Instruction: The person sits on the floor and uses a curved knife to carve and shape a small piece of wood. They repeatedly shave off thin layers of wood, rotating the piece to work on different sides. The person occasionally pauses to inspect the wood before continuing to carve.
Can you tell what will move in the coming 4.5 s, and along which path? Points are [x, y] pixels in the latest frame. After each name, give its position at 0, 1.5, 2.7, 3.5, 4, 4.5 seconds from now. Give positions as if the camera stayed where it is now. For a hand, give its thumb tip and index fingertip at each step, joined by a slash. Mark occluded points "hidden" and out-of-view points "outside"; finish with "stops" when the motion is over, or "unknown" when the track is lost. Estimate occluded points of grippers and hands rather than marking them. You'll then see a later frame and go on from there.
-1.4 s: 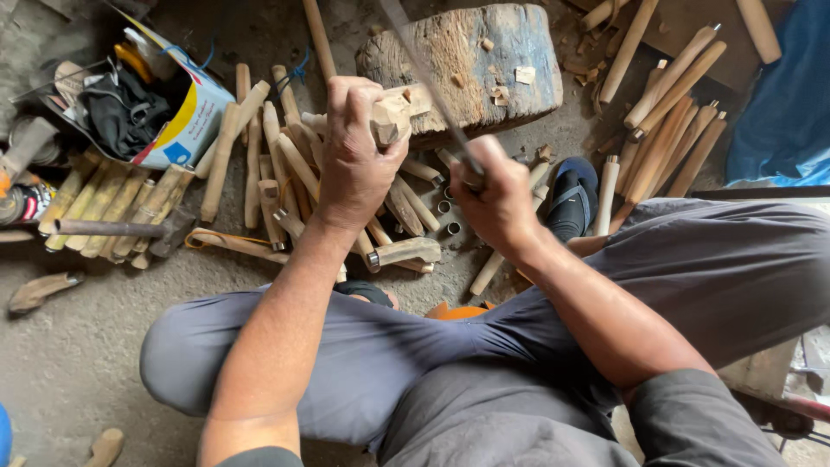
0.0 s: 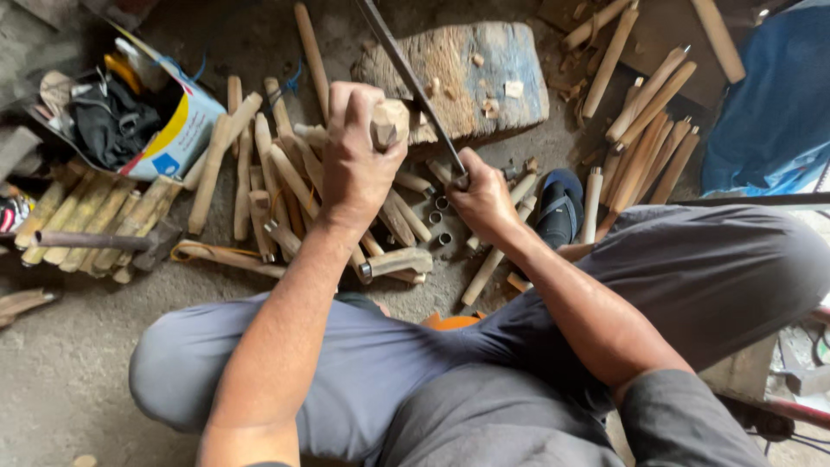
curved wooden handle with metal ferrule: [390, 123] [400, 129] [383, 113] [413, 118] [400, 121] [400, 119]
long steel knife with red grip: [418, 93] [453, 99] [465, 75] [429, 85] [448, 102] [453, 100]
left hand: [406, 122]/[382, 90] [416, 130]/[392, 99] [345, 110]/[333, 69] [416, 141]/[400, 107] [407, 142]/[386, 105] [406, 142]/[387, 110]
right hand: [448, 174]/[451, 163] [463, 169]/[472, 162] [484, 181]/[483, 171] [461, 183]/[476, 182] [465, 183]/[481, 187] [467, 181]/[482, 180]

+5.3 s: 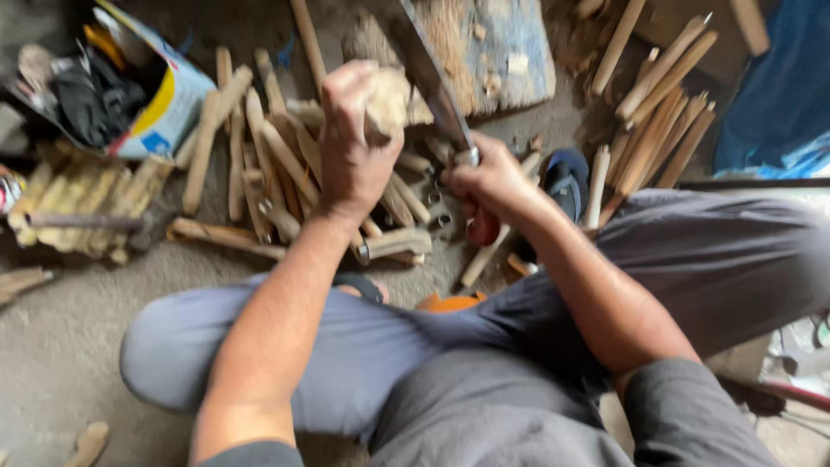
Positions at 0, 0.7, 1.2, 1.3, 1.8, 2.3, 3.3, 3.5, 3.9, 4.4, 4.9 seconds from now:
curved wooden handle with metal ferrule: [388, 100] [393, 130] [390, 114] [393, 124] [395, 115] [393, 111] [381, 93] [359, 84] [364, 93] [369, 89] [383, 98]
long steel knife with red grip: [437, 88] [423, 99] [438, 102] [426, 90] [445, 97] [436, 92] [463, 88] [456, 71] [445, 68] [448, 75] [432, 78]
left hand: [401, 129]/[376, 95] [409, 127]/[383, 91] [406, 130]/[381, 103] [410, 121]/[381, 91] [409, 128]/[384, 95] [405, 130]/[379, 98] [391, 112]/[343, 77] [331, 100]/[284, 59] [319, 103]/[297, 57] [345, 112]/[299, 66] [389, 115]/[359, 80]
right hand: [447, 182]/[445, 167] [455, 178]/[453, 164] [452, 188]/[447, 167] [454, 165]/[460, 160] [461, 180]/[462, 165] [463, 181]/[469, 175] [478, 174]/[475, 158] [476, 172]/[472, 154] [474, 177]/[473, 167] [470, 179]/[472, 167] [459, 174]/[477, 170]

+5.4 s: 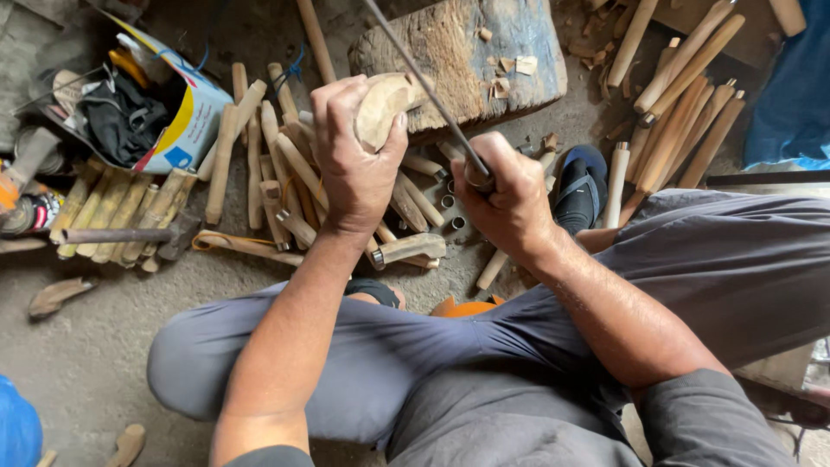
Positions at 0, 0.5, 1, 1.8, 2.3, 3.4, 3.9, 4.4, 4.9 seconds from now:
curved wooden handle with metal ferrule: [385, 104] [386, 111] [386, 104] [381, 111] [382, 117] [381, 107] [361, 102] [387, 107] [371, 102]
long steel knife with red grip: [425, 86] [423, 96] [433, 92] [434, 87] [429, 88] [468, 87] [455, 88] [448, 58] [444, 55]
left hand: [400, 120]/[364, 94] [399, 125]/[364, 98] [400, 121]/[364, 98] [397, 115]/[362, 87] [399, 119]/[366, 89] [396, 124]/[362, 97] [357, 107]/[313, 90] [305, 91]/[328, 81] [296, 92]/[322, 83]
right hand: [468, 173]/[478, 170] [466, 174]/[478, 172] [465, 173]/[477, 170] [456, 178]/[453, 160] [455, 167]/[460, 158] [479, 157]/[487, 155] [473, 178]/[471, 160] [473, 173]/[470, 154] [471, 175]/[471, 162]

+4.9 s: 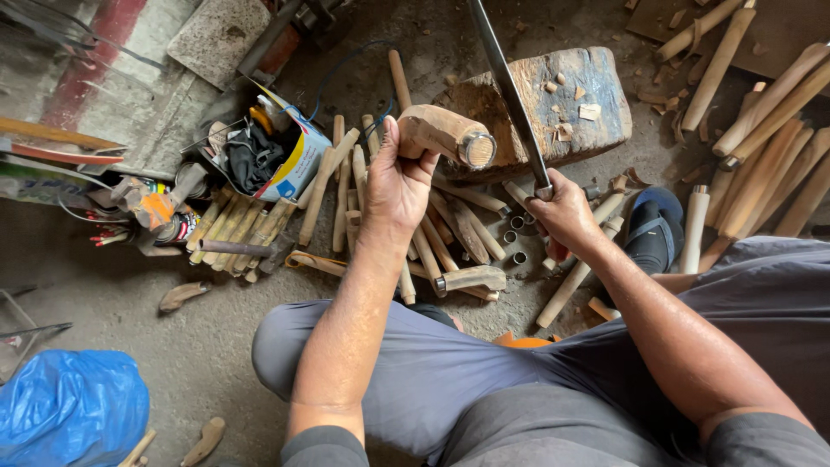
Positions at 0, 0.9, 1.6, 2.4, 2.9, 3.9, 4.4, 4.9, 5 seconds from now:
curved wooden handle with metal ferrule: [441, 132] [451, 131] [437, 131] [440, 119] [436, 126] [439, 128] [426, 149] [444, 120] [446, 128]
long steel knife with red grip: [510, 96] [515, 106] [515, 126] [485, 122] [495, 129] [539, 123] [557, 114] [519, 124] [498, 133]
left hand: [383, 124]/[404, 118] [387, 120]/[391, 98] [414, 131]/[386, 106] [444, 121]/[409, 103] [446, 127]/[409, 111] [394, 115]/[389, 103] [365, 124]/[388, 115] [450, 122]/[414, 108] [459, 127]/[418, 115]
right hand: [530, 201]/[531, 190] [533, 204]/[536, 193] [526, 204]/[541, 199] [516, 198]/[528, 196] [523, 202]/[538, 200] [532, 196]/[541, 187] [545, 193]/[561, 194] [534, 194]/[547, 195] [527, 196]/[538, 197]

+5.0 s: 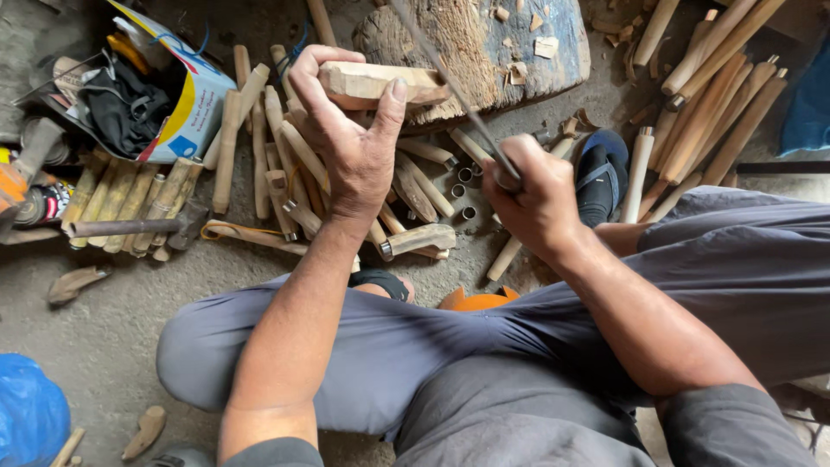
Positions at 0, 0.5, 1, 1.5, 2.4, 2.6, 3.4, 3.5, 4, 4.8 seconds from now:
curved wooden handle with metal ferrule: [384, 84] [377, 77] [376, 77] [379, 74] [374, 81] [383, 83] [377, 77] [374, 73] [402, 86] [385, 98]
long steel knife with red grip: [453, 83] [473, 90] [472, 92] [496, 85] [488, 80] [488, 62] [479, 62] [476, 66] [432, 70] [450, 78]
left hand: [402, 84]/[344, 64] [393, 92]/[336, 68] [392, 93]/[335, 68] [387, 87]/[331, 62] [370, 87]/[317, 63] [312, 77]/[301, 60] [332, 82]/[303, 84] [349, 82]/[307, 78] [405, 88]/[383, 75] [411, 96]/[384, 87]
right hand: [490, 163]/[503, 165] [487, 154]/[501, 156] [491, 157]/[502, 157] [499, 154]/[513, 156] [502, 164]/[499, 147] [507, 158]/[504, 143] [499, 164]/[505, 153] [492, 162]/[511, 160] [483, 159]/[498, 155] [490, 170]/[502, 169]

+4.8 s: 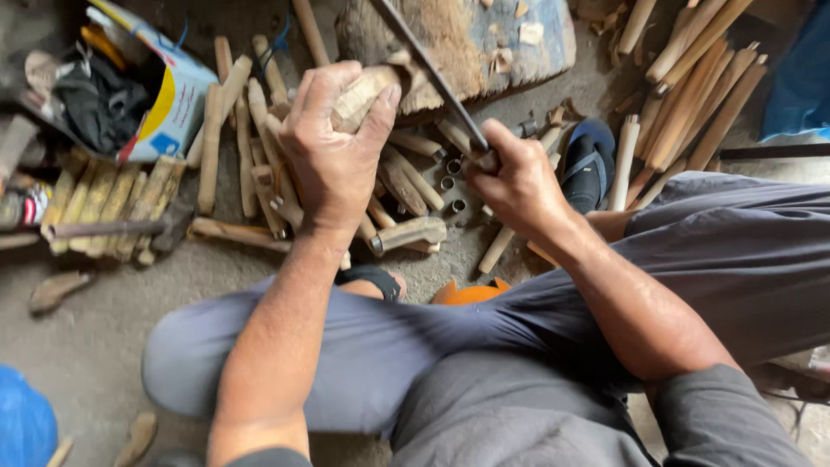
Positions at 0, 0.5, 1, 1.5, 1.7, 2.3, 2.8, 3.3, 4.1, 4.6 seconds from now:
curved wooden handle with metal ferrule: [368, 95] [377, 84] [376, 86] [380, 80] [389, 85] [390, 86] [394, 86] [394, 86] [425, 143] [430, 137]
long steel knife with red grip: [433, 75] [444, 66] [445, 74] [452, 68] [466, 81] [449, 69] [453, 72] [455, 73] [557, 52] [532, 68]
left hand: [394, 93]/[367, 84] [397, 89]/[370, 80] [391, 93]/[368, 87] [390, 93]/[369, 84] [396, 96]/[373, 87] [406, 95]/[379, 82] [404, 92]/[379, 85] [402, 96]/[376, 83] [341, 138]/[377, 111] [365, 130]/[366, 76]
right hand: [475, 167]/[487, 166] [474, 169]/[483, 164] [474, 173]/[478, 163] [477, 170]/[479, 156] [480, 144]/[493, 146] [482, 147]/[489, 138] [483, 150]/[490, 131] [488, 143]/[497, 129] [498, 182]/[511, 128] [480, 192]/[496, 141]

